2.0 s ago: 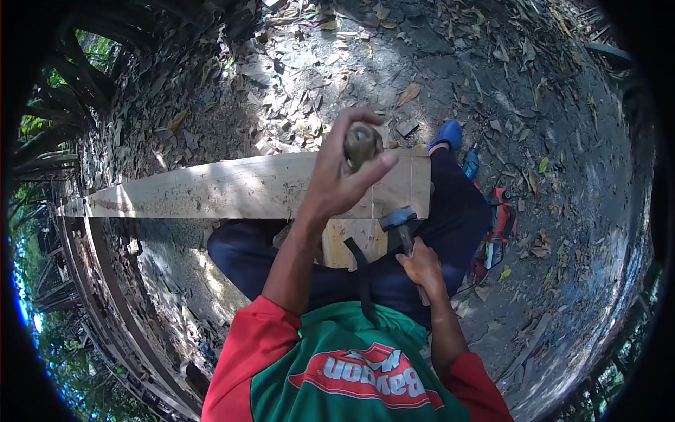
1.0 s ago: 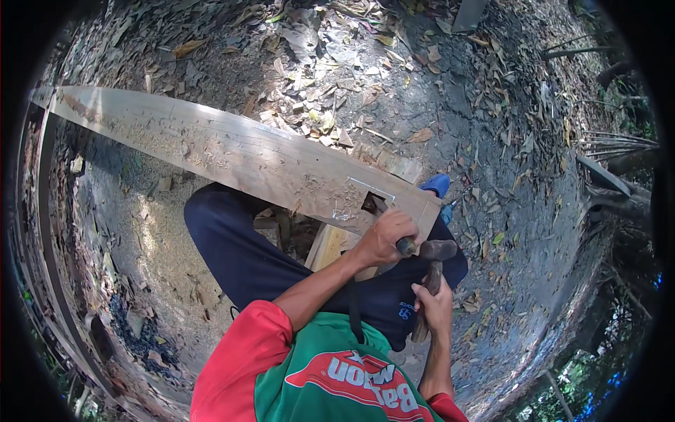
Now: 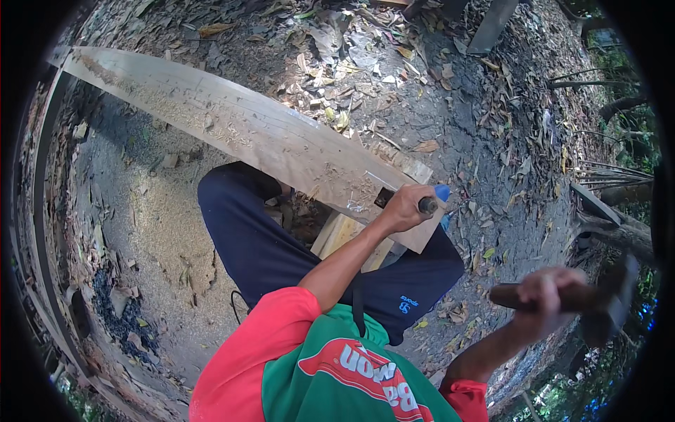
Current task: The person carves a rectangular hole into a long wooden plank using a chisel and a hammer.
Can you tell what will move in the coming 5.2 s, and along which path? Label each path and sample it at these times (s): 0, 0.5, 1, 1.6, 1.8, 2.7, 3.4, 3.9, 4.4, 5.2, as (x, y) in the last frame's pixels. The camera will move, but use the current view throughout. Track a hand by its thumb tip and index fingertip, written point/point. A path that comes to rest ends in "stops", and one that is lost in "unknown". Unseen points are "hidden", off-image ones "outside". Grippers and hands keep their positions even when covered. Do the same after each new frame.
wood-handled chisel: (411, 203) (412, 195) (412, 194) (383, 220) (377, 222) (395, 234) (400, 224) (406, 218) (413, 208) (413, 209)
steel-headed hammer with wooden handle: (578, 299) (469, 225) (435, 242) (409, 254) (399, 258) (417, 260) (443, 289) (435, 256) (450, 233) (551, 336)
left hand: (434, 215)/(430, 205) (430, 198)/(422, 190) (429, 205)/(421, 196) (404, 227)/(398, 217) (392, 238)/(388, 229) (413, 256)/(408, 246) (420, 245)/(413, 237) (423, 235)/(419, 229) (437, 227)/(431, 215) (433, 222)/(438, 210)
right hand: (545, 283)/(554, 283) (457, 230)/(461, 232) (612, 332)/(613, 324) (400, 262)/(405, 261) (391, 270)/(399, 265) (404, 270)/(408, 271) (427, 289)/(438, 282) (424, 268)/(432, 258) (438, 247)/(447, 243) (528, 296)/(527, 304)

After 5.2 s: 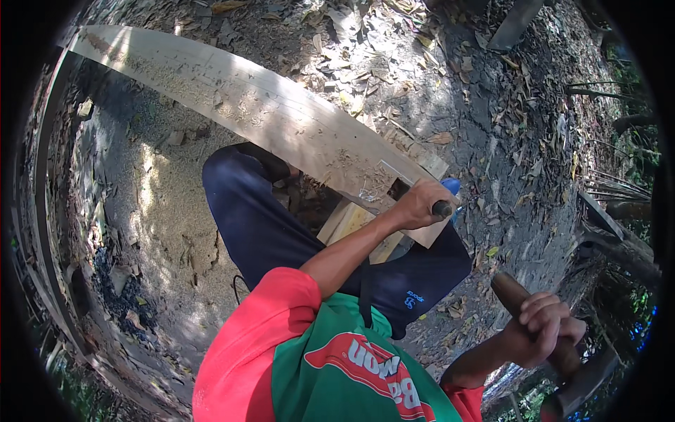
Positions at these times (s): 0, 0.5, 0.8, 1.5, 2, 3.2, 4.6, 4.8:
wood-handled chisel: (427, 203) (426, 195) (429, 194) (400, 212) (394, 201) (413, 214) (424, 192) (428, 194)
steel-headed hammer with wooden handle: (555, 348) (566, 286) hidden (411, 243) (410, 249) (458, 276) hidden hidden
left hand: (446, 218)/(453, 205) (441, 207)/(438, 196) (444, 207)/(438, 197) (415, 231)/(409, 220) (416, 214)/(409, 208) (436, 235)/(425, 226) (443, 204)/(435, 196) (445, 207)/(438, 197)
right hand: (539, 305)/(536, 313) (548, 277)/(554, 277) unknown

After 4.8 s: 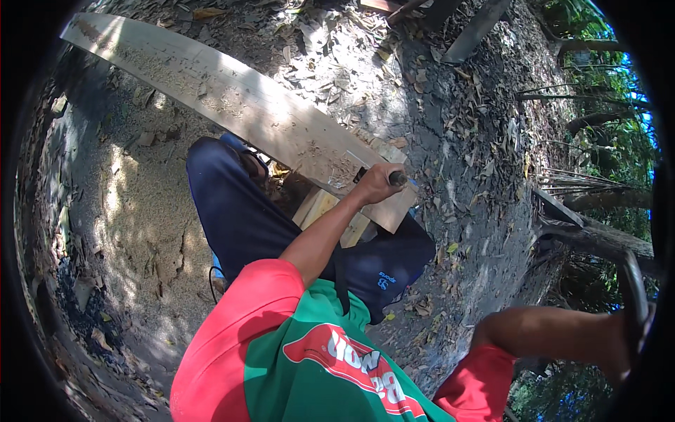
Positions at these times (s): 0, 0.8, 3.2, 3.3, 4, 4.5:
wood-handled chisel: (387, 178) (383, 179) (374, 176) (370, 183) (368, 193) (364, 192)
steel-headed hammer with wooden handle: (636, 311) (407, 204) (403, 188) (407, 197) (380, 233) (358, 246)
left hand: (404, 188)/(397, 180) (401, 188)/(395, 179) (390, 192)/(389, 183) (388, 192)/(386, 183) (382, 201)/(376, 193) (381, 209)/(378, 198)

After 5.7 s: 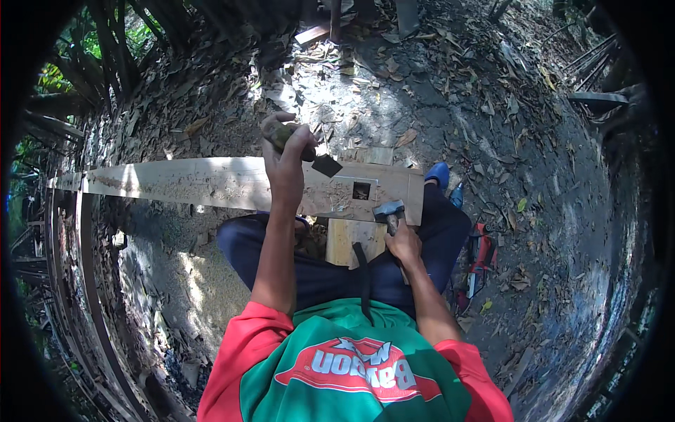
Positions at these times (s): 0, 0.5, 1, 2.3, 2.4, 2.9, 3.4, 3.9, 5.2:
wood-handled chisel: (299, 148) (351, 156) (357, 169) (379, 184) (376, 187) (370, 194) (320, 126) (365, 167) (375, 177)
steel-headed hammer with wooden handle: (392, 226) (391, 228) (396, 229) hidden (519, 175) (410, 235) (399, 242) (401, 238) hidden
left hand: (306, 129)/(299, 121) (376, 139)/(356, 143) (381, 166)/(370, 169) (397, 190)/(385, 188) (396, 188)/(386, 185) (389, 194)/(378, 194) (327, 111)/(324, 99) (384, 168)/(372, 166) (382, 185)/(370, 183)
right hand: (387, 236)/(400, 227) (388, 238)/(397, 229) (391, 239)/(400, 229) (624, 172)/(621, 155) (476, 179)/(481, 164) (405, 243)/(411, 243) (398, 254)/(408, 247) (399, 250)/(408, 244) (604, 187)/(594, 168)

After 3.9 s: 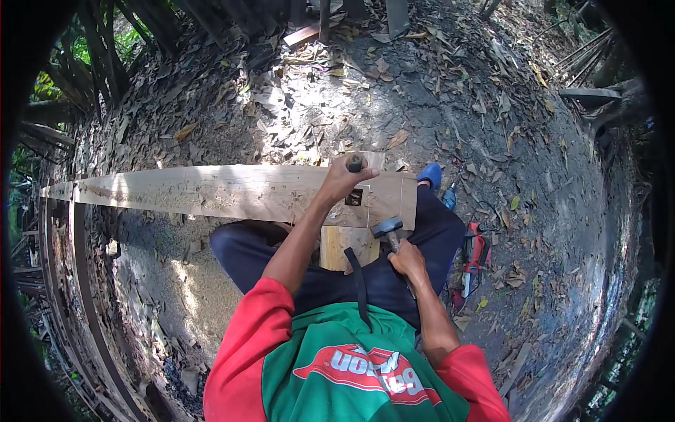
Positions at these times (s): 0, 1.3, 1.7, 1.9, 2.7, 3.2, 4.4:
wood-handled chisel: (354, 173) (365, 182) (352, 185) (355, 196) (352, 186) (348, 180) (241, 212)
steel-headed hammer with wooden handle: (393, 242) hidden (408, 215) (418, 231) (411, 224) (407, 221) (398, 215)
left hand: (374, 173)/(362, 172) (373, 190)/(360, 188) (370, 196)/(361, 194) (374, 192)/(362, 191) (370, 188)/(358, 187) (364, 175)/(355, 176) (253, 199)/(247, 204)
right hand: (391, 254)/(400, 248) (603, 203)/(592, 182) (396, 227)/(401, 221) (408, 246)/(414, 246) unknown

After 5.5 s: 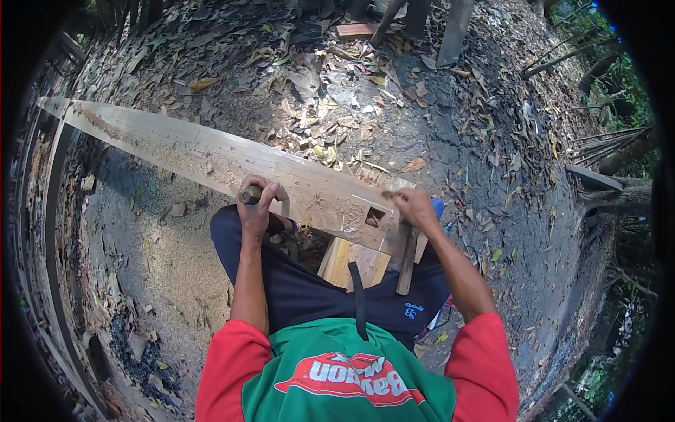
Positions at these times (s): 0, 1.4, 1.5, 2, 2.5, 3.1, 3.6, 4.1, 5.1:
wood-handled chisel: (260, 194) (258, 191) (259, 192) (256, 192) (252, 195) (253, 193) (247, 193) (385, 267) (405, 222)
left hand: (276, 185)/(267, 189) (266, 180)/(258, 185) (268, 181)/(260, 186) (263, 181)/(256, 186) (257, 183)/(251, 188) (258, 182)/(251, 186) (243, 184)/(238, 188) (403, 265)/(392, 243) (282, 200)/(276, 200)
right hand: (394, 198)/(393, 197) (379, 217)/(381, 218) (375, 217)/(377, 220) (369, 216)/(373, 220) (392, 195)/(390, 193) (369, 220)/(372, 223) (411, 203)/(409, 201) (372, 261)/(381, 241) (398, 215)/(396, 214)

